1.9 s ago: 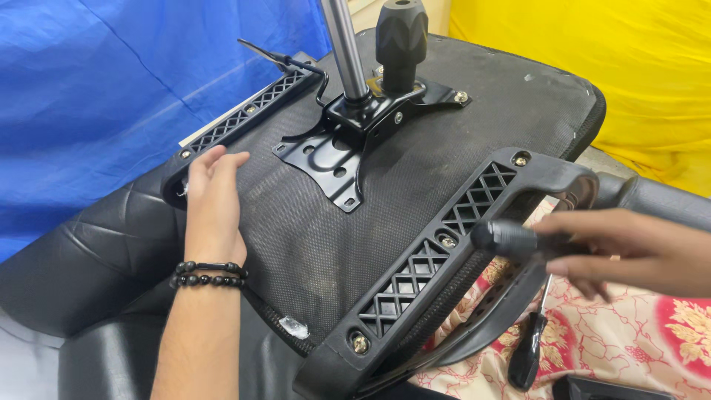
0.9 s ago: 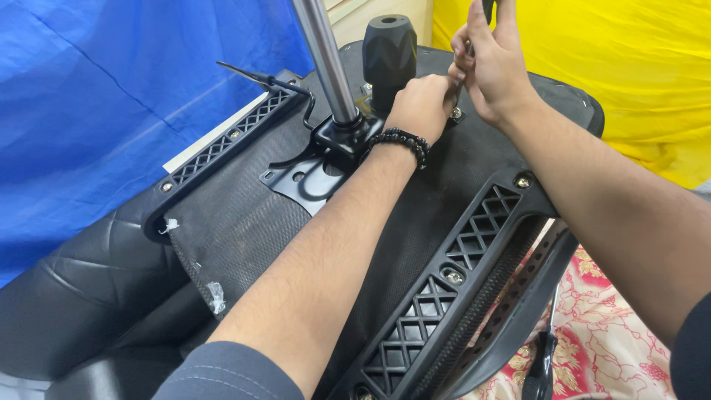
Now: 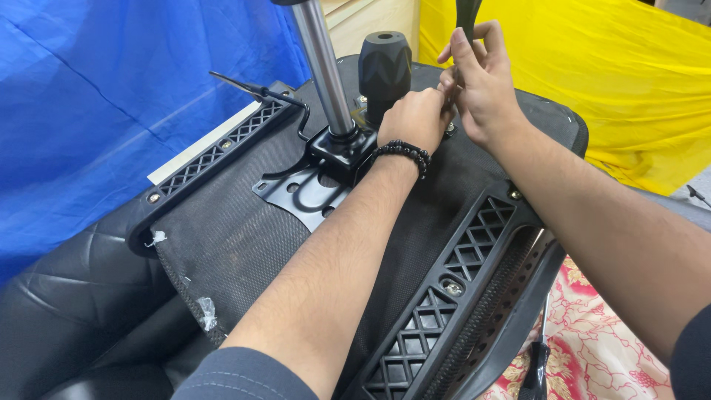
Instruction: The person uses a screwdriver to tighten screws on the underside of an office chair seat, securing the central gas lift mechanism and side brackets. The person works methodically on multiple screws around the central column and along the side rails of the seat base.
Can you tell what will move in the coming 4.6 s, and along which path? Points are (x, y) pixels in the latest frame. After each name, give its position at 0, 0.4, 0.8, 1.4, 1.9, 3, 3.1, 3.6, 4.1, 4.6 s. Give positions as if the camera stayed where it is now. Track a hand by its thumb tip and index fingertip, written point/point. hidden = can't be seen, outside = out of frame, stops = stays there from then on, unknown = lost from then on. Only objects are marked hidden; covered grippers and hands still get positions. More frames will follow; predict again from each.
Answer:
black-handled screwdriver: (461, 50) (450, 63) (452, 61) (451, 60) (447, 57) (452, 58) (448, 60) (457, 59) (452, 57) (446, 57)
left hand: (451, 112)/(440, 113) (451, 114)/(439, 111) (450, 117)/(440, 110) (447, 111)/(437, 109) (449, 113)/(439, 113) (453, 108)/(444, 105) (455, 103)/(449, 97) (456, 100)/(445, 96) (453, 101)/(442, 97) (455, 102)/(442, 103)
right hand: (459, 35)/(465, 41) (457, 47)/(449, 51) (460, 43)/(458, 47) (454, 31)/(456, 40) (448, 41)/(449, 42) (448, 39)/(446, 26) (455, 32)/(438, 41) (466, 26)/(459, 18) (440, 28)/(448, 25) (419, 31)/(453, 45)

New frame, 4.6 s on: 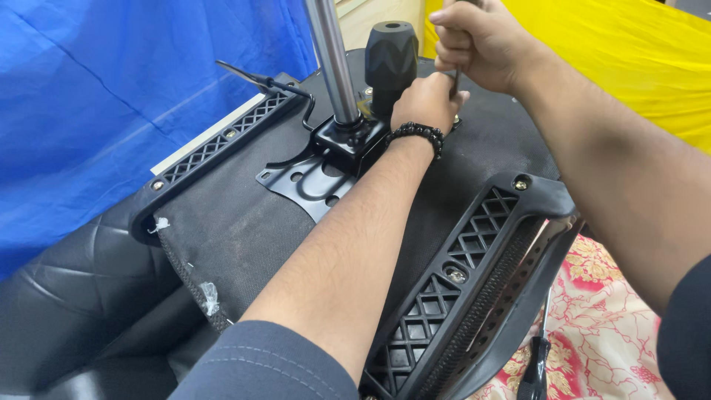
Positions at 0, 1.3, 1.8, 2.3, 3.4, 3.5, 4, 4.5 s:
left hand: (468, 94)/(454, 95) (461, 98)/(452, 93) (453, 98)/(453, 101) (460, 100)/(451, 101) (455, 98)/(450, 102) (454, 96)/(450, 102) (460, 99)/(452, 97) (459, 100)/(450, 98)
right hand: (435, 17)/(470, 34) (446, 27)/(482, 46) (457, 4)/(456, 28) (457, 17)/(469, 39) (446, 18)/(457, 31) (456, 10)/(465, 26) (477, 16)/(453, 28) (483, 5)/(449, 33)

